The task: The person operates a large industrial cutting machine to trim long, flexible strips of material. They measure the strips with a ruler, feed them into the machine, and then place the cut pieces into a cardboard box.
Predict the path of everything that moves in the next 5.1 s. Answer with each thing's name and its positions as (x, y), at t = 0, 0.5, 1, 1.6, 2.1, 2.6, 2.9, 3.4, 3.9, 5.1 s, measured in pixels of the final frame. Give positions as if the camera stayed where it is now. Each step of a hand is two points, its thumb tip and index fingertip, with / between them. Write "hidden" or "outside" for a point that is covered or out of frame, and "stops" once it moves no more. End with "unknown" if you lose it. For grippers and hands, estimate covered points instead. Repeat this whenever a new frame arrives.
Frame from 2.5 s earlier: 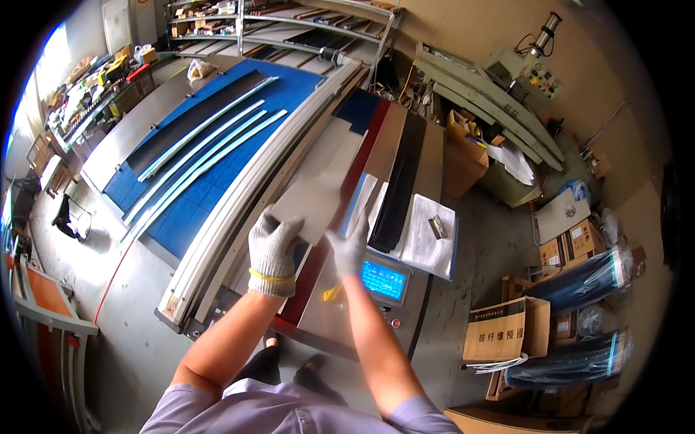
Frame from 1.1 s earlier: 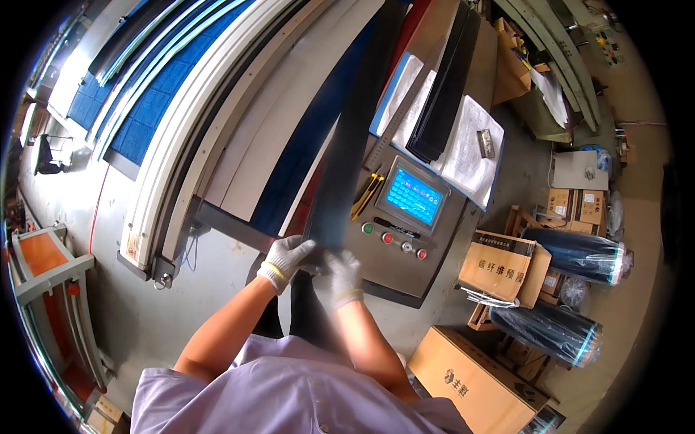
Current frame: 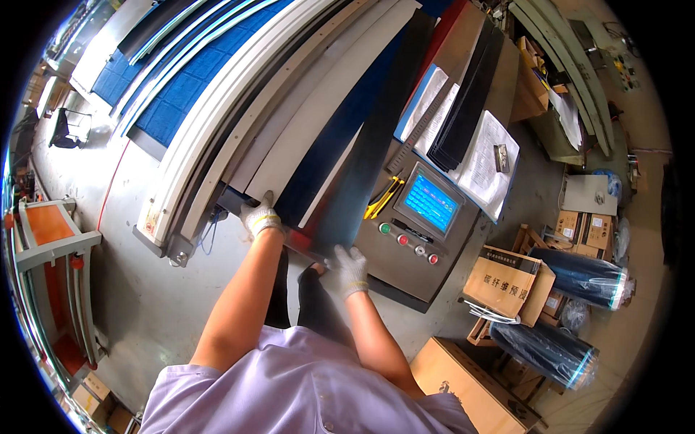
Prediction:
stack of long black strips: (375, 132) (377, 156) (376, 141) (372, 152) (374, 153) (372, 149) (373, 146) (375, 144) (396, 114) (491, 114)
wide white-backed black strip: (317, 98) (372, 153) hidden hidden hidden hidden hidden hidden hidden hidden
steel ruler: (427, 117) (427, 117) (427, 117) (427, 117) (427, 117) (427, 117) (427, 117) (427, 117) (427, 117) (442, 106)
left hand: (270, 193)/(255, 198) (303, 257)/(314, 248) (314, 277)/(323, 269) (320, 262)/(322, 264) (320, 261)/(321, 261) (308, 250)/(310, 248) (314, 250)/(318, 250) (317, 248)/(321, 253) (338, 273)/(340, 267) (430, 128)/(420, 122)
right hand: (338, 247)/(337, 246) (337, 246)/(336, 246) (334, 248)/(336, 245) (343, 254)/(341, 254) (347, 249)/(345, 247) (350, 244)/(349, 246) (348, 244)/(350, 244) (348, 241)/(356, 237) (338, 229)/(368, 215) (413, 248)/(451, 242)

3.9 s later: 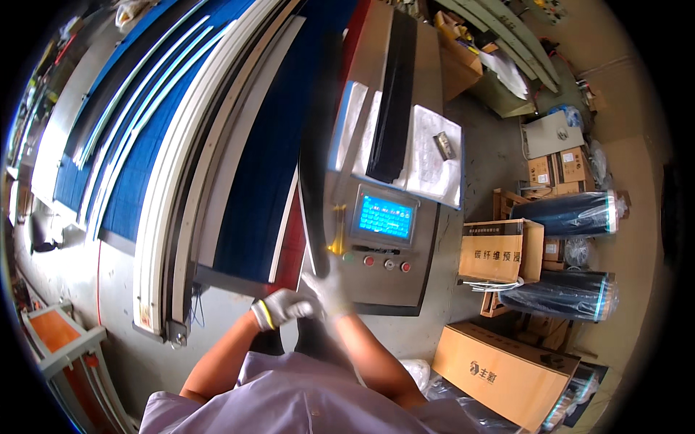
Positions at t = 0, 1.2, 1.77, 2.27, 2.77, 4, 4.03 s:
stack of long black strips: (315, 152) (405, 114) (414, 116) (414, 121) (410, 126) (401, 140) (400, 140)
steel ruler: (359, 128) (348, 124) (333, 121) (428, 253) (442, 241) stops
left hand: (313, 313)/(317, 306) (353, 149)/(344, 145) (314, 185)/(306, 172) (368, 226)/(364, 222) (375, 214)/(360, 209) (375, 212)/(374, 207) (375, 212)/(374, 208)
right hand: (301, 273)/(326, 250) (376, 266)/(410, 248) (392, 184)/(425, 169) (447, 239)/(448, 233) (450, 238)/(456, 223) (436, 237)/(432, 217) (436, 236)/(432, 216)

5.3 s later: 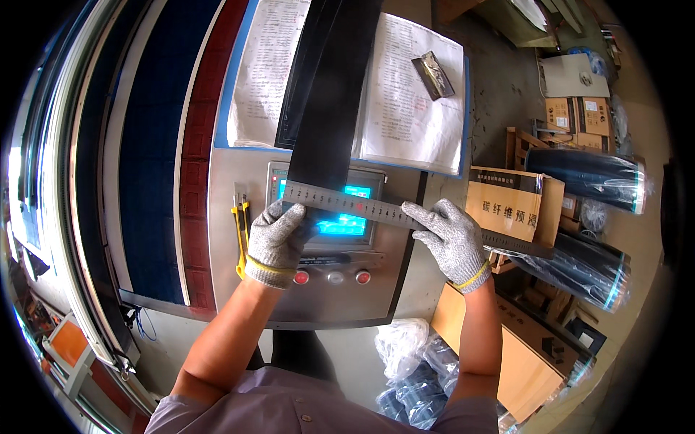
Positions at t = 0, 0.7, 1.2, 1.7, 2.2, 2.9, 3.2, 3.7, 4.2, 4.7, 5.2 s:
stack of long black strips: (336, 92) (339, 82) (341, 40) (360, 75) (360, 100) (364, 108) (363, 111) (367, 113) (368, 113) (367, 113) (370, 118)
steel ruler: (424, 220) (431, 223) (486, 240) (399, 234) (408, 236) (420, 235) (418, 237) (418, 244) (420, 242) stops
left hand: (297, 207)/(300, 202) (296, 195)/(303, 191) (296, 187)/(302, 180) (347, 233)/(345, 227) (343, 244)/(341, 247) (350, 246)/(349, 249) (359, 249)/(362, 249) (369, 255)/(363, 247) (372, 261)/(363, 254) (368, 259)/(364, 255) (364, 257)/(361, 253)
right hand: (420, 236)/(408, 207) (421, 235)/(416, 204) (465, 245)/(478, 218) (360, 226)/(375, 224) (384, 232)/(389, 234) (395, 231)/(402, 231) (393, 231)/(399, 234) (392, 246)/(393, 239) (396, 244)/(396, 242) (396, 243)/(398, 242) (398, 247)/(401, 233)

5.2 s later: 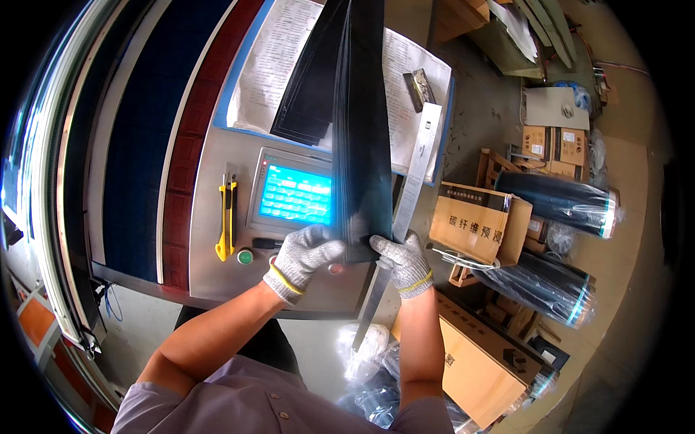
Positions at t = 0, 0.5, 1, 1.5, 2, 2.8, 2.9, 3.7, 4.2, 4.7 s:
stack of long black strips: (362, 119) (362, 121) (363, 119) (352, 90) (348, 23) (345, 17) stops
steel ruler: (401, 228) (402, 227) (402, 229) (363, 222) (397, 265) (414, 107) (399, 93) (394, 77) stops
black marker pen: (268, 243) (268, 243) (268, 243) (268, 243) (268, 243) (268, 243) (292, 246) (333, 216) (332, 129) (332, 133)
left hand: (342, 244)/(338, 242) (334, 241)/(330, 242) (343, 244)/(331, 246) (330, 220)/(325, 203) (293, 149)/(281, 109) (289, 228)/(287, 224) (263, 238)/(262, 232) (291, 229)/(288, 222) (296, 170)/(294, 152) (296, 172)/(293, 156)
right hand: (372, 240)/(375, 229) (373, 237)/(379, 237) (375, 239)/(378, 230) (348, 235)/(352, 235) (383, 259)/(392, 262) (381, 162)/(385, 142) (384, 150)/(386, 133) (329, 213)/(321, 210) (316, 121)/(320, 119) (318, 124)/(322, 122)

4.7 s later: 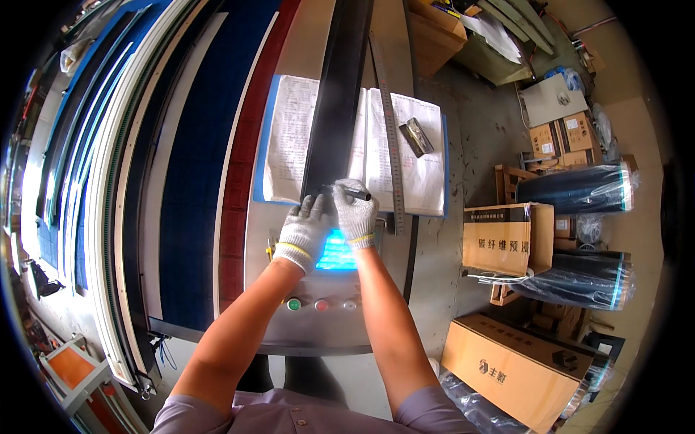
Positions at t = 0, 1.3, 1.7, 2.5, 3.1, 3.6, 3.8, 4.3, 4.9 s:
black marker pen: (350, 193) (363, 289) (349, 307) (323, 297) stops
white and shiny blue offcut strip: (163, 152) (163, 152) (163, 152) (163, 152) (161, 176) (192, 229) (215, 222) (235, 242) (301, 281)
left hand: (326, 229)/(322, 216) (331, 299)/(332, 291) (323, 314)/(321, 305) (221, 315)/(209, 312) (164, 295)/(161, 305) (247, 379)/(248, 372) (244, 373)/(239, 362) (225, 316)/(209, 309) (265, 297)/(273, 286)
right hand: (337, 187)/(340, 185) (356, 288)/(354, 285) (338, 306)/(333, 303) (346, 314)/(354, 296) (349, 314)/(355, 298) (229, 320)/(232, 316) (279, 335)/(271, 335) (313, 346)/(308, 351) (372, 397)/(372, 398)

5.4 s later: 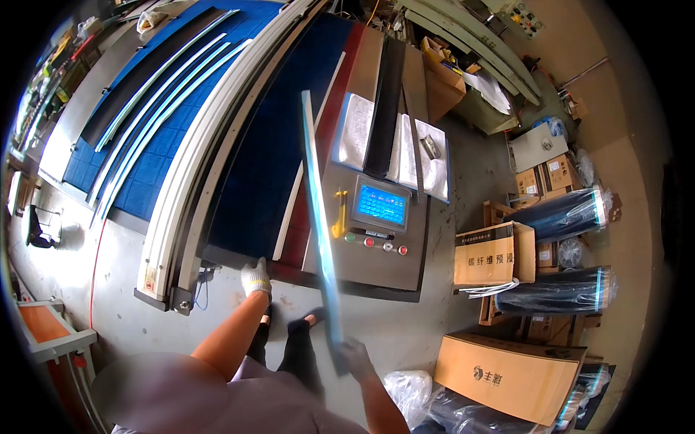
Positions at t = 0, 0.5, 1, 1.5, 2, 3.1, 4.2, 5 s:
white and shiny blue offcut strip: (319, 217) (314, 176) (318, 182) (324, 174) (319, 174) (308, 183) (305, 221) (437, 329)
narrow white offcut strip: (303, 163) (302, 165) (300, 164) (303, 159) (303, 159) (297, 235) (311, 211) (423, 331)
left hand: (268, 256)/(265, 262) (282, 253)/(276, 260) (275, 258)/(273, 267) (281, 263)/(278, 253) (290, 266)/(284, 272) (303, 313)/(304, 311) (302, 253)/(314, 257) (360, 303)/(363, 297)
right hand: (339, 346)/(334, 340) (307, 266)/(309, 263) (308, 263)/(306, 258) (303, 254)/(301, 251) (302, 265)/(299, 264) (310, 274)/(307, 269) (322, 338)/(318, 331) (444, 373)/(444, 372)

